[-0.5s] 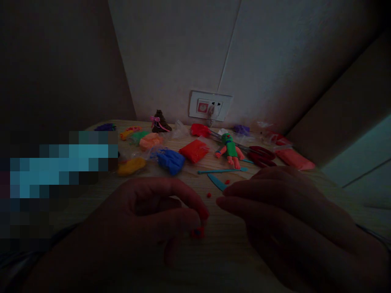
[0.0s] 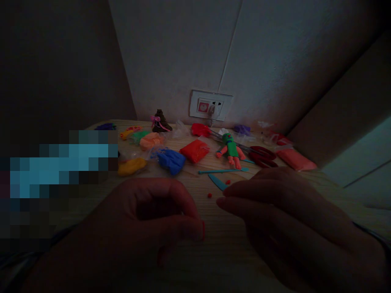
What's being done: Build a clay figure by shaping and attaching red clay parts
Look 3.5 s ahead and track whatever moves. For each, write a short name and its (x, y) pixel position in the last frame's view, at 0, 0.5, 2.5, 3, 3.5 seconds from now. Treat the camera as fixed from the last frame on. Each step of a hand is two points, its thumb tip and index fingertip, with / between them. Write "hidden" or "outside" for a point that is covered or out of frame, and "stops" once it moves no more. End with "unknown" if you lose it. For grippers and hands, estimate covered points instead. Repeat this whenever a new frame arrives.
small flat red clay piece: hidden hidden hidden (208, 226) (204, 201)

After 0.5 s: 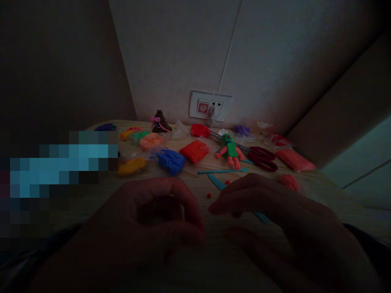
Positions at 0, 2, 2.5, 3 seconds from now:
small flat red clay piece: hidden hidden (207, 226) (203, 201)
right hand: (219, 218)/(212, 227) (216, 219)/(211, 234) (218, 220)/(202, 230) (237, 219)/(194, 213)

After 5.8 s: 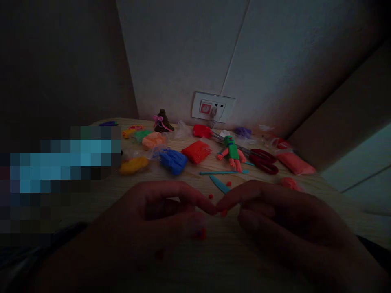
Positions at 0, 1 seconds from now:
small flat red clay piece: (215, 210) (212, 198)
right hand: (224, 209)/(207, 215) (225, 198)/(199, 205)

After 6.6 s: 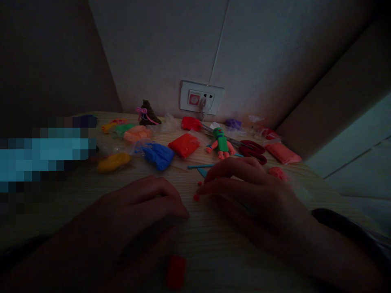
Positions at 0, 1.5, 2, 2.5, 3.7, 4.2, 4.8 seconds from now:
teal plastic clay knife: (203, 173) (213, 188) (217, 183) (216, 178) (212, 199) (211, 200) (212, 197)
right hand: (216, 189)/(197, 202) (232, 191)/(232, 201) (231, 191)/(235, 204) (229, 189)/(237, 207) (230, 204)/(237, 227) (231, 202)/(236, 230) (234, 200)/(236, 224)

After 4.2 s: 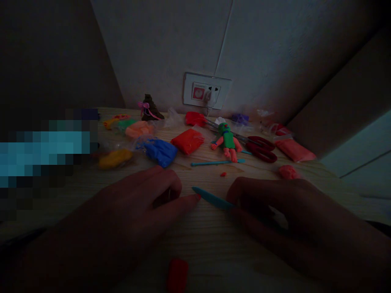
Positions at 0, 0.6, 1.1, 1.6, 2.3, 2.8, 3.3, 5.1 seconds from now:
small flat red clay piece: (199, 197) (198, 198) (198, 198) (199, 198) (197, 200) (197, 199) (197, 200) (197, 207)
teal plastic clay knife: (216, 199) (217, 196) (215, 202) (216, 200) (218, 199) (217, 203) (221, 206) (213, 200)
left hand: (176, 202)/(192, 203) (169, 206)/(192, 204) (177, 207)/(186, 211) (172, 207)/(189, 208) (170, 205)/(182, 216) (172, 210)/(188, 205) (179, 206)/(184, 220) (185, 202)/(185, 213)
right hand: (237, 202)/(242, 231) (240, 200)/(242, 225) (241, 207)/(247, 240) (245, 203)/(243, 233) (244, 207)/(243, 235) (246, 206)/(240, 235) (258, 208)/(247, 237) (238, 188)/(230, 215)

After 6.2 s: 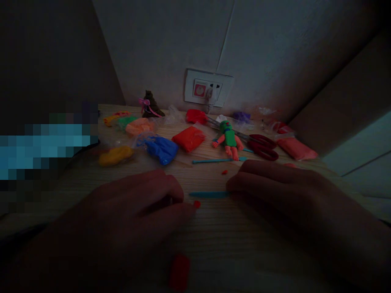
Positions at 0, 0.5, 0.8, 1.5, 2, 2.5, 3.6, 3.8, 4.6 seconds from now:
small flat red clay piece: (197, 204) (198, 204) (198, 204) (194, 197) (194, 197) (194, 198) (195, 203) (196, 209) (196, 213)
teal plastic clay knife: (213, 195) (212, 198) (212, 200) (216, 185) (203, 177) stops
left hand: (173, 204)/(183, 216) (176, 212)/(189, 213) (179, 207)/(187, 213) (170, 195)/(181, 202) (167, 189)/(181, 200) (159, 192)/(180, 209) (172, 190)/(189, 206) (181, 198)/(191, 215) (186, 205)/(190, 222)
right hand: (249, 189)/(233, 209) (249, 192)/(232, 214) (252, 190)/(229, 212) (239, 186)/(235, 203) (226, 189)/(211, 196) (227, 211)/(193, 222) (224, 218)/(189, 226) (224, 229)/(190, 230) (233, 229)/(193, 230)

